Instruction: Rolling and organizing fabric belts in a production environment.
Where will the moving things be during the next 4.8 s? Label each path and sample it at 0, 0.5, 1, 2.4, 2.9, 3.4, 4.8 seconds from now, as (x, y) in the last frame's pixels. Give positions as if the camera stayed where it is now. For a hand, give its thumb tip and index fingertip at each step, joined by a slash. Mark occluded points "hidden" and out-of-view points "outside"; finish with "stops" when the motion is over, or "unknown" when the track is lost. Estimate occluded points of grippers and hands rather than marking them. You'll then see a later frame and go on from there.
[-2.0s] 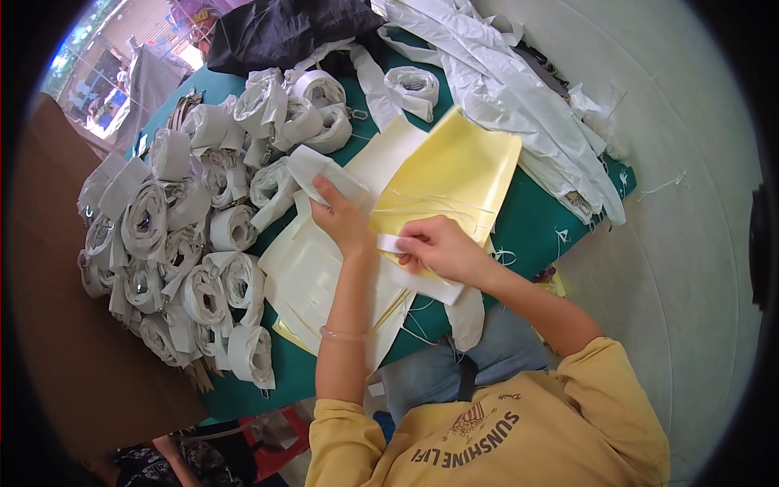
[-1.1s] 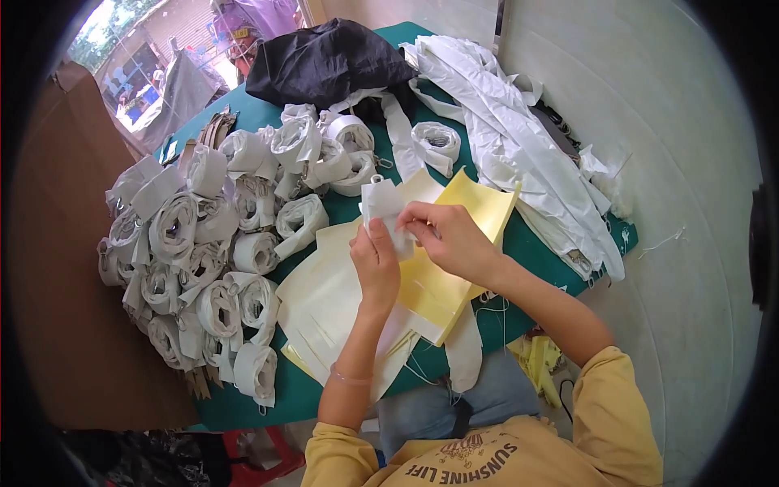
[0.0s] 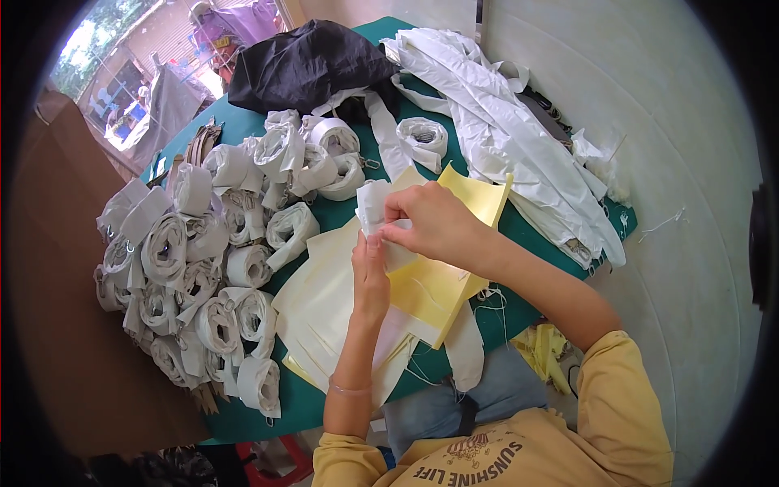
white-wrapped belt with metal clasp: (379, 217) (337, 218) (345, 216) (365, 218) (395, 210) (420, 242) (409, 250)
white adhesive strip: (392, 229) (366, 223) (366, 196) (394, 198) hidden hidden hidden
left hand: (368, 234)/(388, 227) (337, 239)/(352, 239) (353, 240)/(358, 231) (375, 253)/(376, 245) (394, 249)/(394, 238) (421, 236)/(417, 226) (392, 229)/(403, 232)
right hand: (385, 229)/(397, 220) (465, 155)/(463, 139) (370, 276)/(373, 232) (394, 259)/(395, 228) (417, 237)/(419, 218) (432, 254)/(440, 247) (431, 260)/(422, 250)

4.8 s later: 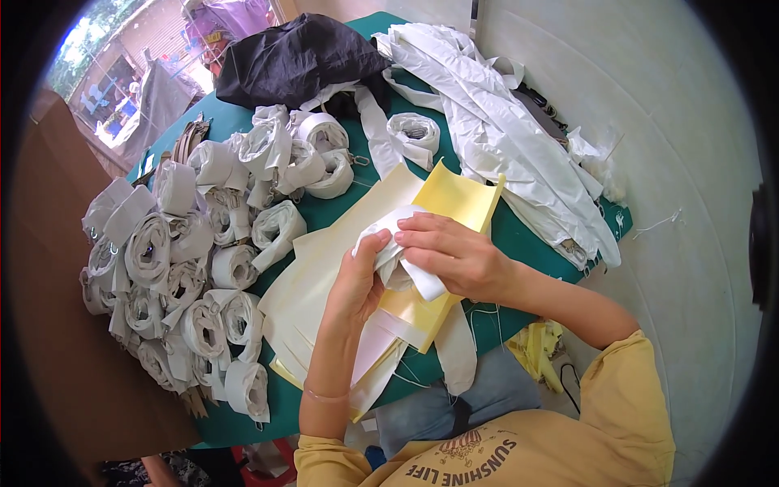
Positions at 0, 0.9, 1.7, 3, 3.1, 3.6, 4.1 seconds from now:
white-wrapped belt with metal clasp: (399, 250) (400, 245) (402, 257) (356, 175) stops
white-wrapped belt with metal clasp: (376, 131) (376, 131) (376, 131) (376, 131) (376, 131) (376, 131) (408, 92)
yellow backing sheet: (441, 250) (441, 250) (441, 250) (416, 249) (418, 250) (429, 253) (460, 243)
left hand: (381, 228)/(393, 231) (401, 255)/(398, 243) (424, 275)/(406, 253) (405, 215)/(385, 199) (409, 233)/(386, 208) (418, 249)/(392, 218) (427, 250)/(404, 213)
right hand: (422, 261)/(413, 252) (411, 253)/(424, 243) (415, 258)/(409, 235) (426, 170)/(419, 187) (380, 170)/(385, 165) (373, 134)/(380, 140) (391, 20)/(374, 33)

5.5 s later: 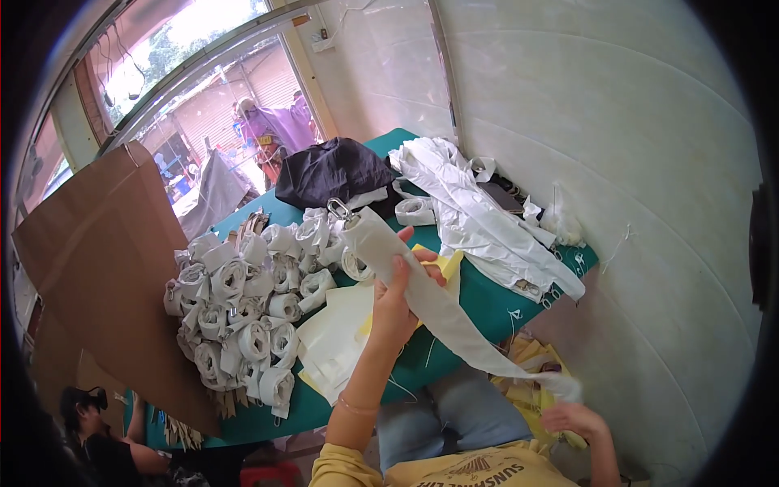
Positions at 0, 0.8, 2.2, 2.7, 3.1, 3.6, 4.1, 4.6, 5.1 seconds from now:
white-wrapped belt with metal clasp: (426, 298) (434, 337) (490, 284) (488, 325) (513, 310) (519, 314) (520, 320) (559, 261) (575, 243)
left hand: (396, 255)/(406, 232) (444, 348)/(452, 340) (492, 289)/(496, 282) (477, 336)/(477, 325) (505, 324)/(506, 311) (518, 320)/(513, 310) (517, 322)/(513, 315) (534, 279)/(528, 271) (540, 341)/(544, 343)
right hand: (557, 407)/(547, 413) (445, 344)/(449, 331) (541, 372)/(523, 369) (492, 332)/(494, 311) (533, 322)/(541, 318) (540, 311)/(542, 311) (543, 321)/(534, 317) (572, 195)/(572, 184) (602, 92)/(597, 100)

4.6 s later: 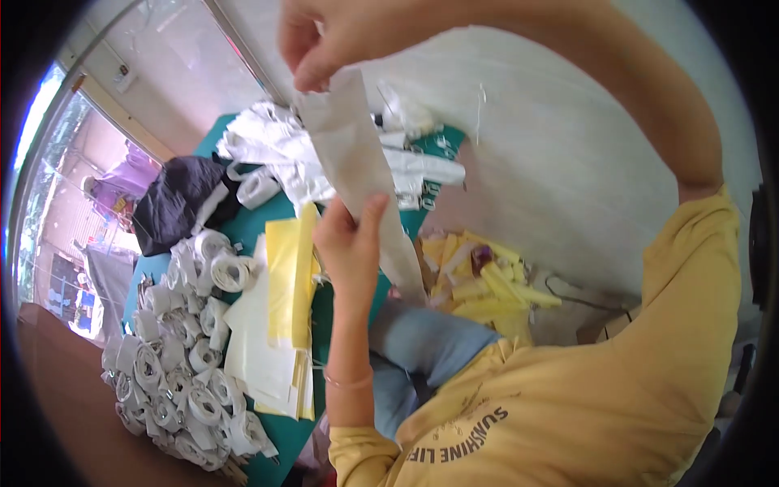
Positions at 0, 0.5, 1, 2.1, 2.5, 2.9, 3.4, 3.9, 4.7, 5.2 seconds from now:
white-wrapped belt with metal clasp: (359, 170) (389, 137) (393, 153) (396, 177) (380, 199) (357, 261) (382, 256) (363, 233) (384, 272) (473, 266)
left hand: (379, 196)/(371, 190) (439, 247)/(446, 246) (437, 238)/(438, 210) (437, 233)/(449, 228) (406, 245)/(399, 233) (299, 197)/(401, 272) (331, 232)/(413, 280) (347, 230)/(390, 234) (338, 209)/(338, 204) (425, 274)/(408, 277)
right hand: (333, 77)/(342, 66) outside outside (311, 52)/(336, 62) (364, 157)/(364, 159) (394, 222)/(372, 217) (395, 225)/(371, 211) (391, 278)/(376, 282) (423, 309)/(402, 333) (535, 191)/(441, 262)

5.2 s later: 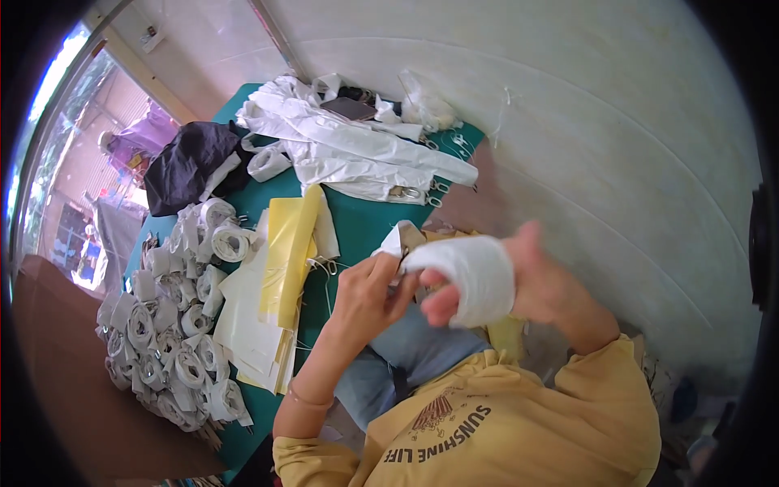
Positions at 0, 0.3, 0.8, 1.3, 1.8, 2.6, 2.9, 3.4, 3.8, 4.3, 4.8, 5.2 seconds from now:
white-wrapped belt with metal clasp: (460, 278) (516, 207) (444, 332) (335, 276) (388, 263) (209, 264) (196, 235) (285, 250) (272, 253) (291, 288) (281, 289) (269, 286)
left hand: (415, 276)/(396, 276) (455, 286)/(438, 293) (438, 324)/(458, 346) (275, 293)/(294, 228) (386, 291)/(370, 249) (130, 312)/(166, 251) (175, 274)/(175, 206) (322, 273)/(285, 251) (308, 282)/(282, 269) (293, 317)/(301, 305) (296, 325)/(295, 308) (283, 321)/(282, 296)
right hand: (533, 215)/(425, 271) (637, 132)/(580, 126) (469, 310)/(456, 284) (412, 334)/(400, 334) (424, 285)/(417, 302) (308, 290)/(298, 260) (317, 316)/(313, 279) (305, 249)/(290, 227) (252, 232)/(255, 232) (272, 298)/(271, 271) (264, 274)/(260, 254) (254, 292)/(256, 264)

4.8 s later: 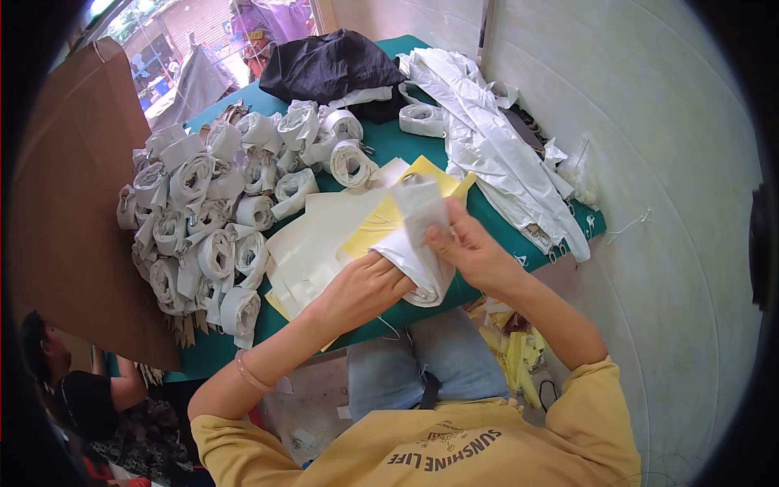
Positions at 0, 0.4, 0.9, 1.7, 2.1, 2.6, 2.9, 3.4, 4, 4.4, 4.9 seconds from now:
white-wrapped belt with metal clasp: (416, 250) (400, 238) (326, 246) (401, 188) (395, 190) (393, 193) (392, 180) (360, 187) (354, 193) (352, 191) (326, 223)
white adhesive strip: hidden hidden hidden (351, 274) (361, 273) (390, 258) (671, 214) (383, 188) (380, 199) (378, 200) (352, 202)
left hand: (396, 290)/(411, 276) (382, 277)/(399, 254) (323, 272)/(337, 252) (395, 209)/(397, 193) (384, 213)/(392, 189) (382, 215)/(390, 193) (390, 205)/(394, 190) (355, 173)/(364, 182) (341, 190)/(364, 194) (356, 207)/(361, 194) (353, 248)/(337, 227)
right hand: (425, 227)/(418, 203) (394, 236)/(405, 209) (345, 276)/(344, 256) (360, 280)/(357, 264) (367, 286)/(371, 270) (390, 252)/(390, 250) (646, 208)/(646, 220) (390, 184)/(393, 188) (363, 201)/(373, 198) (359, 206)/(369, 197) (361, 256)/(355, 225)

